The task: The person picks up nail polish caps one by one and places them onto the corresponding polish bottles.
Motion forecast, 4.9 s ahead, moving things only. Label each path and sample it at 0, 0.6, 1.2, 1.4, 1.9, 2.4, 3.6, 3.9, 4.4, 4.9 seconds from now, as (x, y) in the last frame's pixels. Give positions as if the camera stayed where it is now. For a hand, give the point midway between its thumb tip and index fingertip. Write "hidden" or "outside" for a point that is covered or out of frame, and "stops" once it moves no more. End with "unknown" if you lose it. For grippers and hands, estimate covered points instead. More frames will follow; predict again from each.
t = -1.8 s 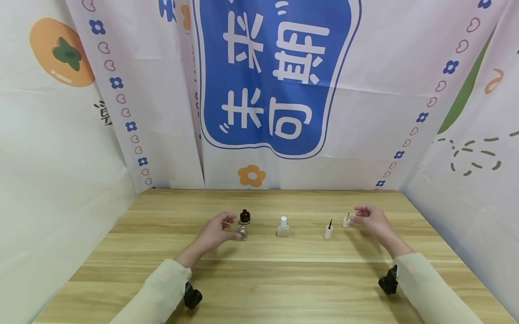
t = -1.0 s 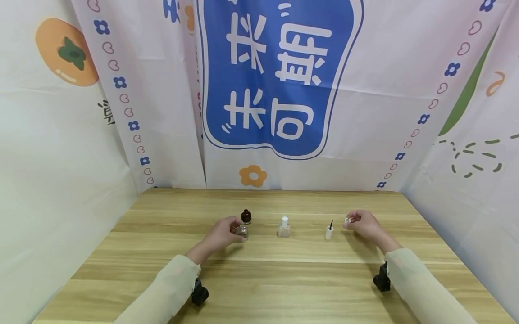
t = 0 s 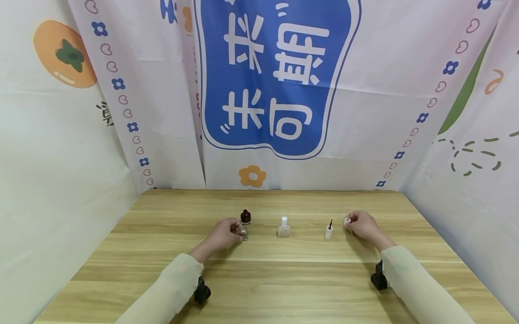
clear glittery nail polish bottle: (242, 232) (242, 231) (241, 228) (241, 227) (242, 228) (247, 231) (272, 242) (276, 244) (279, 247) (280, 250)
white cap with pale brush: (347, 221) (349, 220) (352, 218) (354, 217) (355, 216) (349, 214) (315, 231) (310, 235) (304, 242) (304, 245)
left hand: (236, 234) (235, 233) (235, 230) (234, 229) (236, 231) (242, 233) (265, 245) (269, 246) (273, 250) (274, 253)
right hand: (339, 224) (340, 222) (344, 220) (344, 219) (345, 217) (339, 216) (304, 233) (299, 237) (292, 245) (290, 247)

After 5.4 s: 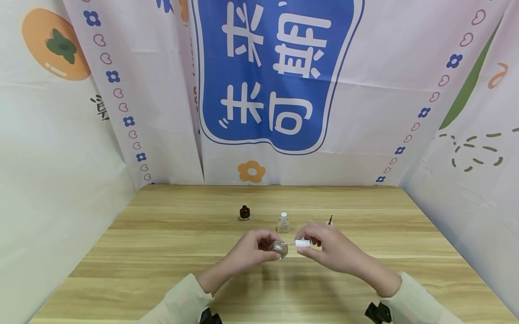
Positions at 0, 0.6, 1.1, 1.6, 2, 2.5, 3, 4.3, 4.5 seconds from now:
white cap with pale brush: (302, 244) (299, 242) (296, 240) (290, 241) (288, 242) stops
right hand: (291, 247) (287, 245) (283, 244) (279, 246) (277, 247) (277, 246) stops

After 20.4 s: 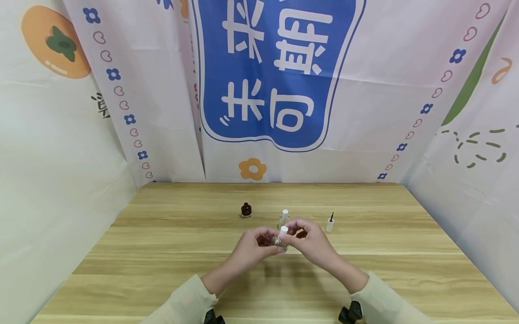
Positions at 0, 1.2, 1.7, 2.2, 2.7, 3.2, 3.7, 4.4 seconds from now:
clear glittery nail polish bottle: (280, 242) (271, 235) (265, 232) (260, 234) stops
white cap with pale brush: (283, 231) (274, 225) (268, 222) (263, 223) (261, 223) stops
left hand: (275, 244) (267, 235) (260, 231) (256, 232) (253, 233) stops
right hand: (274, 234) (266, 227) (259, 223) (254, 225) (252, 224) stops

